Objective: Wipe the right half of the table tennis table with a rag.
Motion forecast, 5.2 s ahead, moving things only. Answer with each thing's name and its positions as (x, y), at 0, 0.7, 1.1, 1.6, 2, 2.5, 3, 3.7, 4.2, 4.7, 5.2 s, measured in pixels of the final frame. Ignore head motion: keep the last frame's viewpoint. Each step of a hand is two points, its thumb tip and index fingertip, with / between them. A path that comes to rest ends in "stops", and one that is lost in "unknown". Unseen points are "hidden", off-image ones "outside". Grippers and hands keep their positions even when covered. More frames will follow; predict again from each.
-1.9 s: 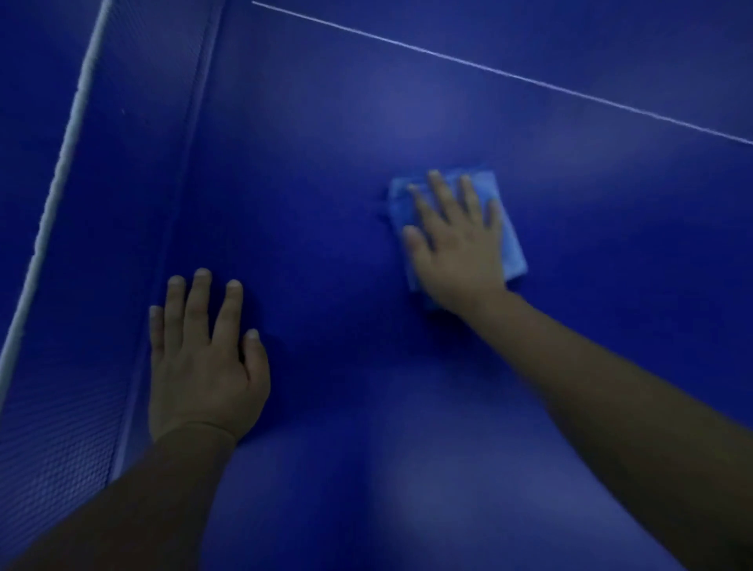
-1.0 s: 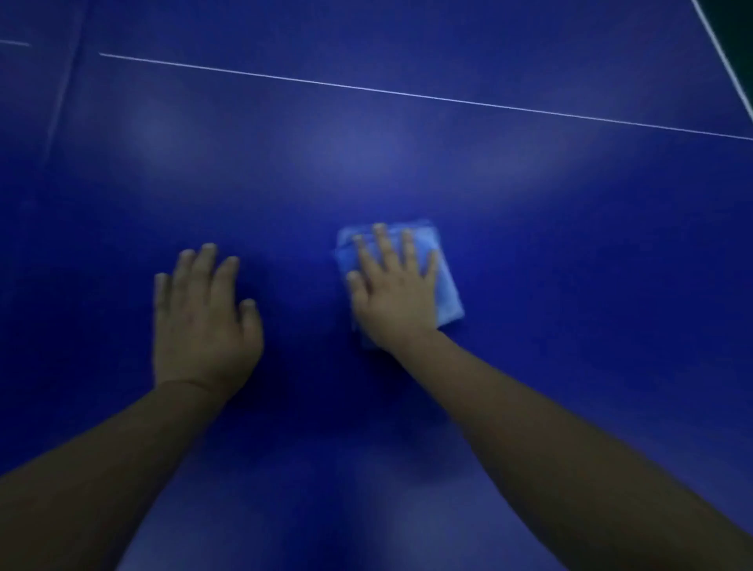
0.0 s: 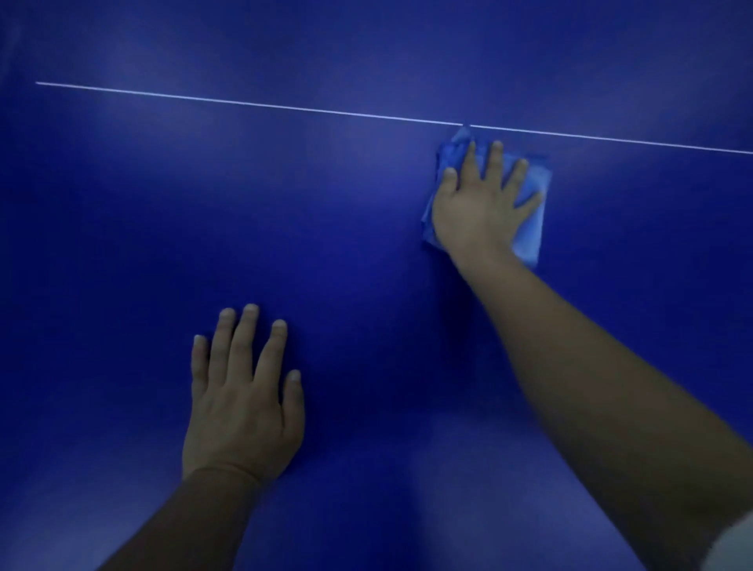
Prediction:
blue rag: (488, 200) (434, 212) (472, 268) (558, 241) (615, 212) (582, 291) (441, 415) (481, 234) (484, 408) (425, 542) (269, 556)
left hand: (290, 368)/(271, 323) (290, 370)/(270, 327) (290, 370)/(268, 326) (291, 368)/(268, 323) (293, 368)/(268, 321) (294, 368)/(268, 321) (288, 367)/(266, 320) (287, 366)/(264, 317) (289, 369)/(266, 321) (263, 423)/(228, 366) outside
right hand: (456, 175)/(479, 151) (390, 203)/(394, 168) (431, 296)/(417, 257) (514, 232)/(525, 199) (574, 199)/(587, 175) (531, 276)/(538, 239) (410, 458)/(384, 421) (434, 228)/(435, 188) (442, 439)/(423, 395) outside/(362, 534) outside/(192, 544)

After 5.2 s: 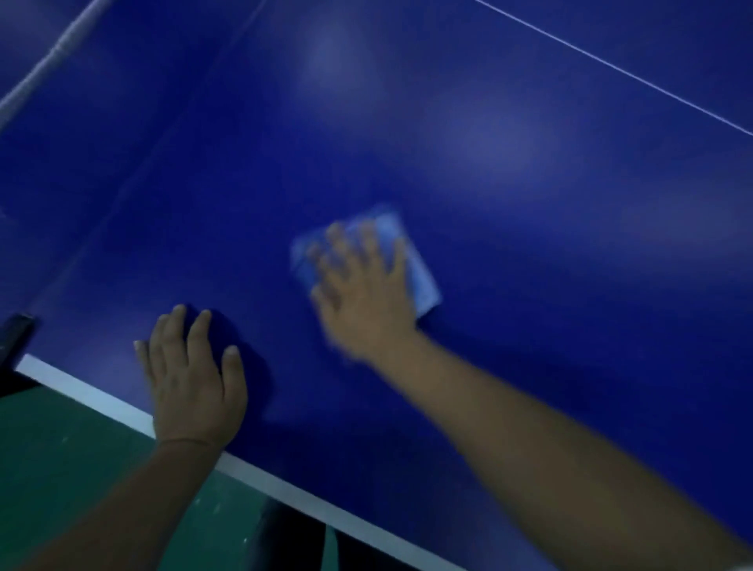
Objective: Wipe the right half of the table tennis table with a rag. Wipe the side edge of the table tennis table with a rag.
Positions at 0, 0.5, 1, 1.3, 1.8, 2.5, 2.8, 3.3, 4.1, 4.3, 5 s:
blue rag: (365, 276) (360, 208) (276, 147) (187, 236) (192, 245) (134, 398) (143, 428) outside outside outside outside
left hand: (229, 346)/(200, 321) (226, 343)/(202, 316) (228, 344)/(208, 317) (230, 345)/(212, 318) (169, 366)/(165, 337) (1, 473)/outside outside outside outside outside outside
right hand: (323, 283)/(322, 243) (314, 204)/(319, 166) (222, 145)/(229, 108) (159, 269)/(134, 249) (163, 274)/(151, 243) (95, 416)/(95, 380) (108, 423)/(116, 387) outside outside outside outside

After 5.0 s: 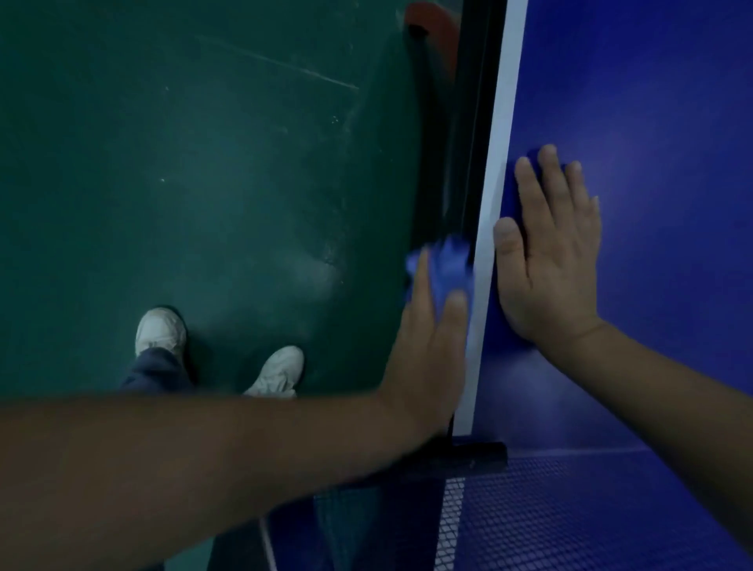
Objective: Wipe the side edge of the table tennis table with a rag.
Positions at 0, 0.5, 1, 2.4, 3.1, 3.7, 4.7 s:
blue rag: (442, 283) (442, 316) (447, 317) (481, 33) (474, 60) (480, 49) outside
left hand: (457, 277)/(421, 236) (462, 305)/(426, 262) (462, 303)/(438, 253) (490, 31)/(455, 2) (503, 78)/(480, 22) (519, 76)/outside outside
right hand: (511, 218)/(531, 162) (527, 204)/(560, 157) (527, 202)/(559, 156) (553, 22)/outside (554, 23)/outside (552, 28)/outside outside

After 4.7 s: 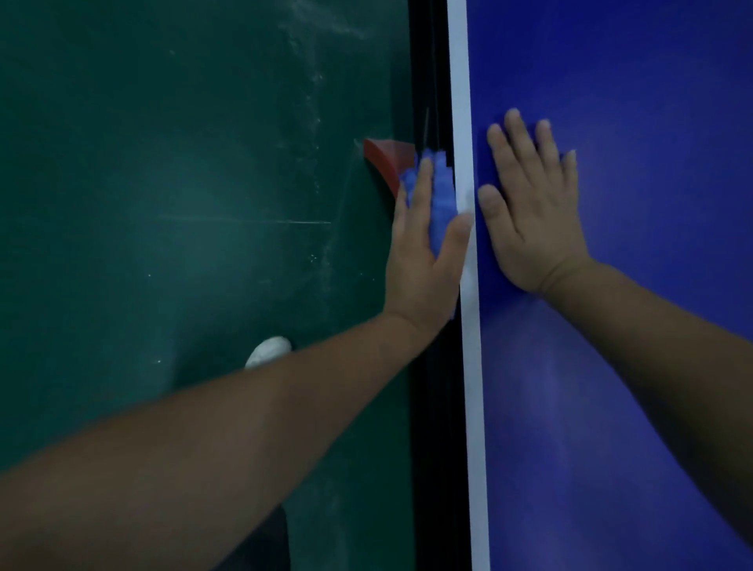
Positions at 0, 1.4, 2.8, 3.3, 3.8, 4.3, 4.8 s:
blue rag: (432, 206) (434, 246) outside outside outside outside outside
left hand: (460, 213)/(422, 163) (460, 267)/(424, 218) outside outside outside outside outside
right hand: (488, 184)/(497, 129) (487, 187)/(499, 135) outside outside outside outside outside

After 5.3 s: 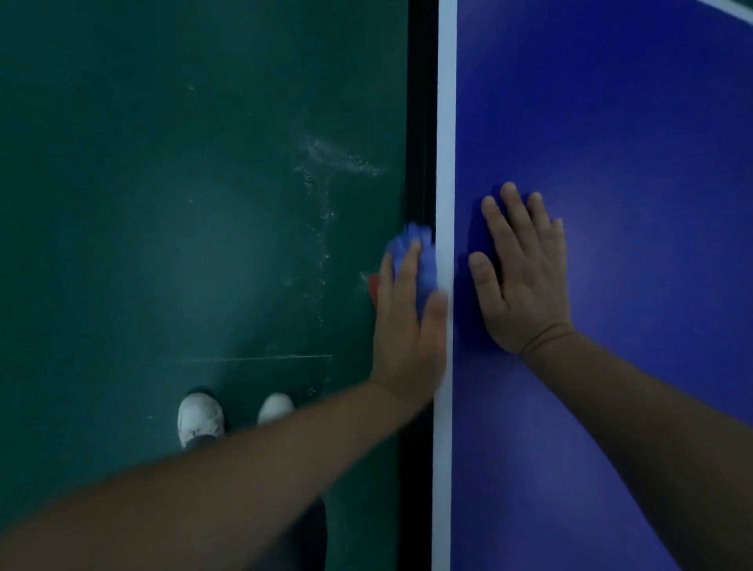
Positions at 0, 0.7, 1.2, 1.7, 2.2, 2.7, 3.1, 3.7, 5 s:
blue rag: (414, 271) (413, 130) (414, 108) (415, 85) (415, 44) outside outside outside outside
left hand: (441, 283)/(424, 228) (431, 143)/(415, 98) (441, 117)/(416, 71) (448, 106)/(418, 52) (443, 63)/(417, 18) outside outside outside outside
right hand: (480, 248)/(494, 197) (473, 163)/(483, 127) (465, 32)/outside outside outside outside outside outside outside

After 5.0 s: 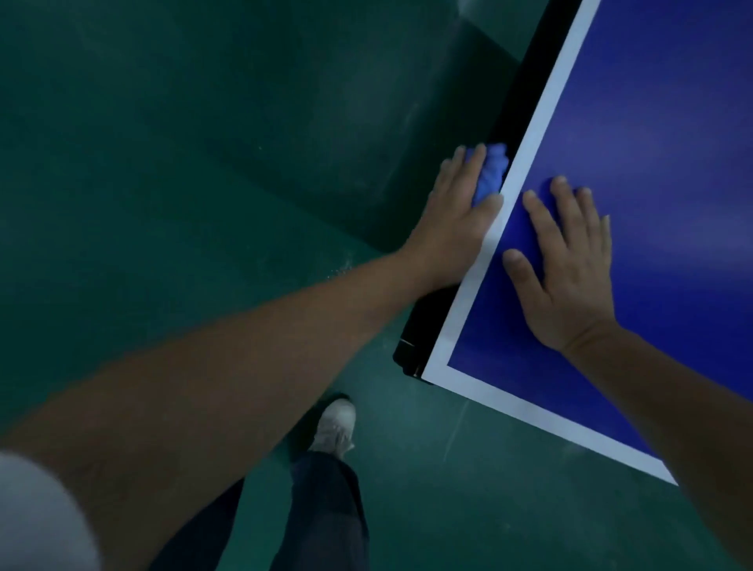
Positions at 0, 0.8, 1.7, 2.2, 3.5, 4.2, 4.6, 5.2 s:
blue rag: (487, 174) (448, 278) (514, 121) (520, 120) outside outside outside outside
left hand: (491, 197)/(466, 157) (456, 310)/(455, 250) (523, 137)/(524, 91) (529, 139)/(539, 101) outside outside outside outside
right hand: (516, 244)/(536, 190) (515, 243)/(537, 191) (524, 237)/(560, 186) (525, 223)/(552, 179) (592, 74)/(614, 39) (588, 76)/(609, 43) outside outside

